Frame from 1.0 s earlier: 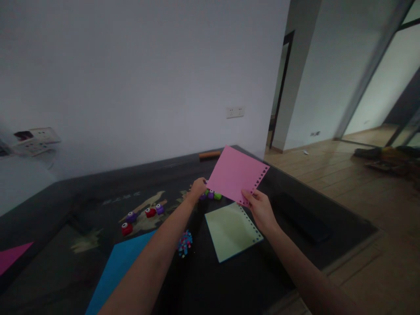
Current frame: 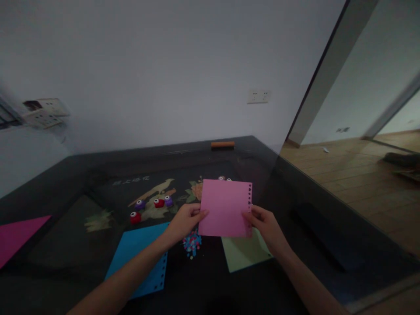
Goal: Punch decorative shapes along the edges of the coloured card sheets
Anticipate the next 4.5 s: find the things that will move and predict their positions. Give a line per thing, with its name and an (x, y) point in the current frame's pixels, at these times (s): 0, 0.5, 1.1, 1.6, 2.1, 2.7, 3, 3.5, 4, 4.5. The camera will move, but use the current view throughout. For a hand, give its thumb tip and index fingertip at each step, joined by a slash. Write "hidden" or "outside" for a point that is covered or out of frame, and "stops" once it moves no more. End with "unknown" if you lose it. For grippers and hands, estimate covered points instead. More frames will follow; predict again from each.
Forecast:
light pink card sheet: (226, 208) (236, 216) (247, 233) (245, 236) stops
left hand: (212, 211)/(214, 216) (216, 228)/(217, 215) (223, 265)/(233, 251) (225, 269)/(232, 250) (226, 271)/(233, 251) (225, 267)/(230, 244) (221, 251)/(220, 228) (224, 252)/(224, 232) (188, 249)/(199, 239) (132, 234)/(136, 229)
right hand: (242, 212)/(240, 211) (253, 212)/(252, 209) (261, 224)/(261, 219) (259, 226)/(260, 220) (259, 226)/(259, 220) (266, 220)/(265, 213) (264, 222)/(262, 214) (263, 222)/(261, 216) (265, 218)/(264, 212) (227, 219)/(224, 212)

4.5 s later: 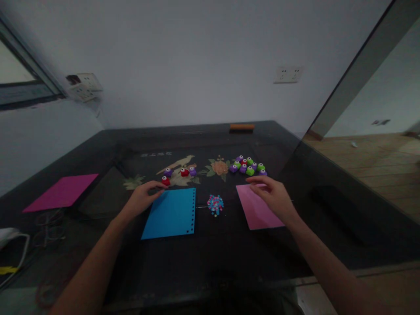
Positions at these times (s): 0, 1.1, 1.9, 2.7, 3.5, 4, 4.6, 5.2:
blue card sheet: (171, 213) (171, 213) (171, 213) (174, 207) (185, 181) (188, 180) (187, 185) (187, 186)
left hand: (166, 191)/(168, 189) (170, 202)/(171, 186) (170, 202)/(170, 186) (169, 201)/(167, 187) (175, 192)/(177, 198) (182, 199)/(181, 212) (184, 202)/(182, 210) (184, 206)/(181, 213)
right hand: (251, 186)/(247, 181) (190, 201)/(190, 186) (191, 191)/(194, 191) (191, 190)/(191, 187) (204, 163)/(210, 166) (208, 159)/(213, 163) (205, 163)/(209, 165) (205, 162)/(207, 163)

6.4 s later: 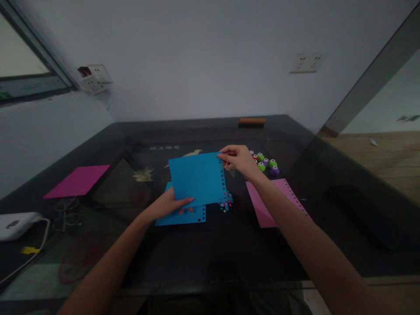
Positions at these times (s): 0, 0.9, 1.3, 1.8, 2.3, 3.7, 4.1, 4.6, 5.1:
blue card sheet: (198, 179) (153, 153) (142, 152) (144, 151) (155, 153) (195, 175) (199, 177) stops
red one-eyed craft punch: (174, 174) (174, 174) (174, 174) (174, 173) (191, 170) (228, 194) stops
left hand: (194, 200)/(190, 206) (165, 171)/(166, 175) (158, 167)/(159, 169) (160, 168)/(161, 173) (169, 172)/(168, 177) (205, 198)/(200, 209) (206, 201)/(201, 211) stops
right hand: (217, 156)/(218, 156) (209, 164)/(209, 166) (184, 174)/(183, 173) (168, 175)/(176, 168) (186, 176)/(188, 171) (226, 196)/(226, 192) (224, 197)/(225, 194) (224, 196)/(225, 191) (225, 195)/(226, 190)

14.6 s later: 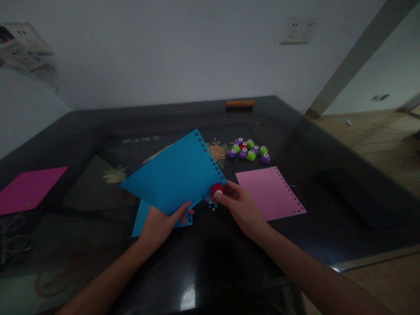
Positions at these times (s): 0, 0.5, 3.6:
blue card sheet: (177, 173) (178, 175) (178, 273)
red one-eyed craft punch: (217, 191) (218, 191) (224, 244)
left hand: (190, 202)/(183, 218) (191, 203)/(183, 220) (168, 235)/(190, 231)
right hand: (213, 193)/(212, 186) (213, 196)/(213, 187) (233, 263)/(225, 251)

